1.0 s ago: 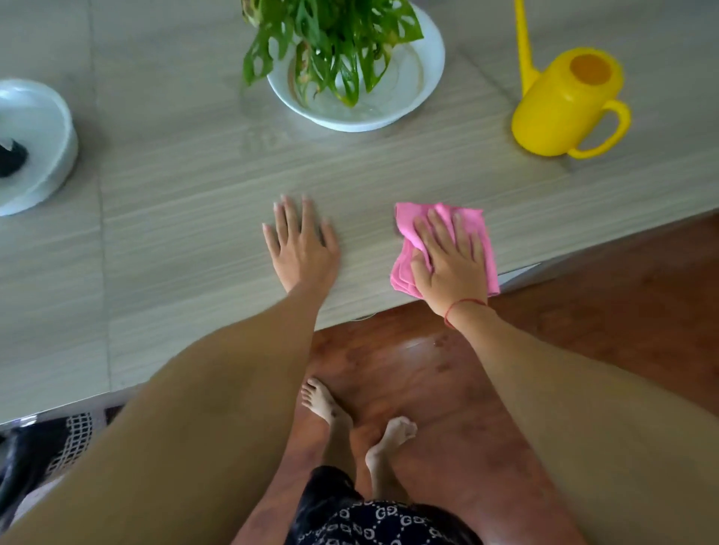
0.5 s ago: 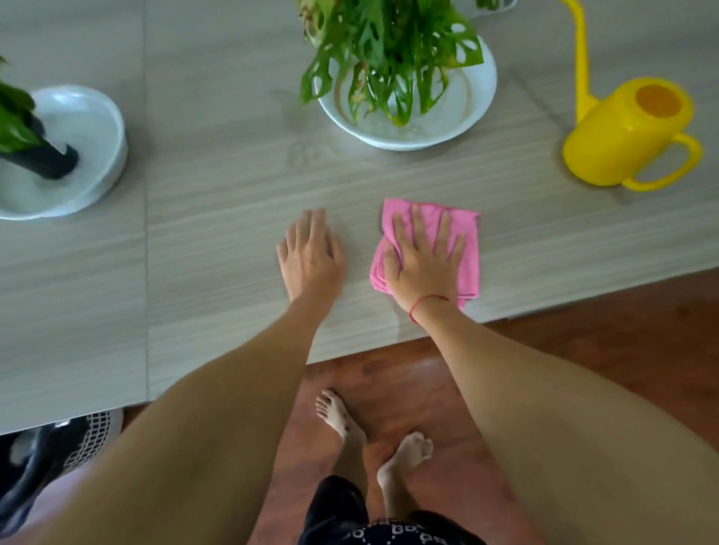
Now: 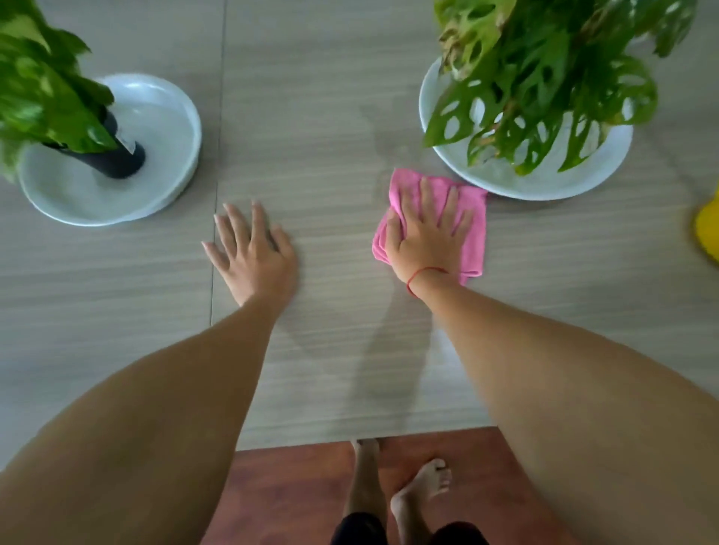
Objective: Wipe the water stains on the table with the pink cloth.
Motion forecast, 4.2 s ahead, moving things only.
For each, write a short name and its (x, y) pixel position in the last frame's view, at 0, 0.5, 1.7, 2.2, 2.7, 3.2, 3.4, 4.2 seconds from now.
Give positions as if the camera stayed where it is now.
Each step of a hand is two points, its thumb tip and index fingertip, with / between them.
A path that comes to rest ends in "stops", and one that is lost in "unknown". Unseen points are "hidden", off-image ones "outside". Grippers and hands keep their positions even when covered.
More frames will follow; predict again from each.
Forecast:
pink cloth: (431, 225) (370, 252) (358, 256) (256, 223) (323, 218) (332, 242) (433, 252) (619, 209)
left hand: (274, 228)/(254, 202) (273, 228)/(254, 200) (198, 258)/(175, 232) (183, 266)/(172, 240) (185, 268)/(167, 240) (195, 269)/(181, 246) (325, 238)/(313, 209) (462, 211)/(442, 179)
right hand: (396, 218)/(409, 184) (334, 261)/(327, 225) (330, 270)/(318, 237) (215, 236)/(211, 202) (290, 220)/(292, 186) (302, 245)/(298, 210) (405, 253)/(400, 221) (595, 183)/(622, 168)

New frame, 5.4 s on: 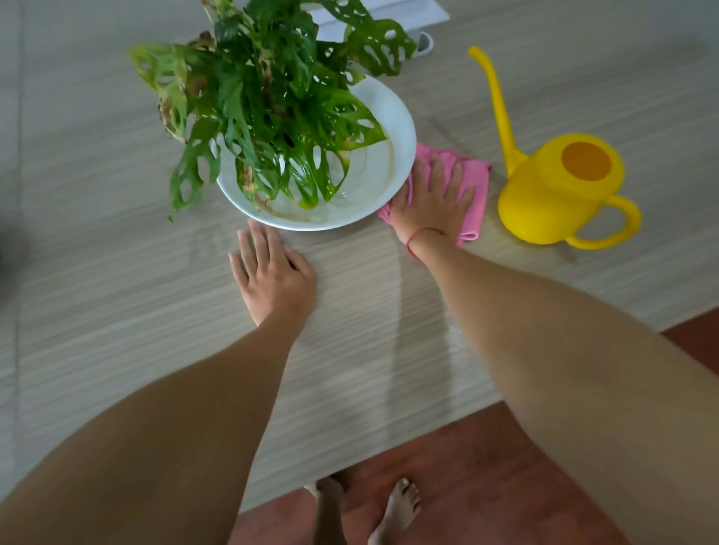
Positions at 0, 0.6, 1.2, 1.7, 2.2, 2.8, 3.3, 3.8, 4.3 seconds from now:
pink cloth: (438, 193) (404, 280) (395, 296) (412, 303) (366, 304) (185, 366) (66, 389) (36, 440) outside
left hand: (284, 253)/(263, 226) (281, 251)/(260, 223) (282, 256)/(262, 223) (249, 309)/(231, 285) (92, 347)/(80, 324) outside outside outside outside
right hand: (402, 183)/(424, 158) (369, 280)/(378, 244) (355, 295)/(368, 256) (372, 296)/(388, 260) (330, 304)/(334, 267) (150, 389)/(145, 351) (15, 408)/(19, 363) (71, 408)/(93, 384) outside/(4, 470)

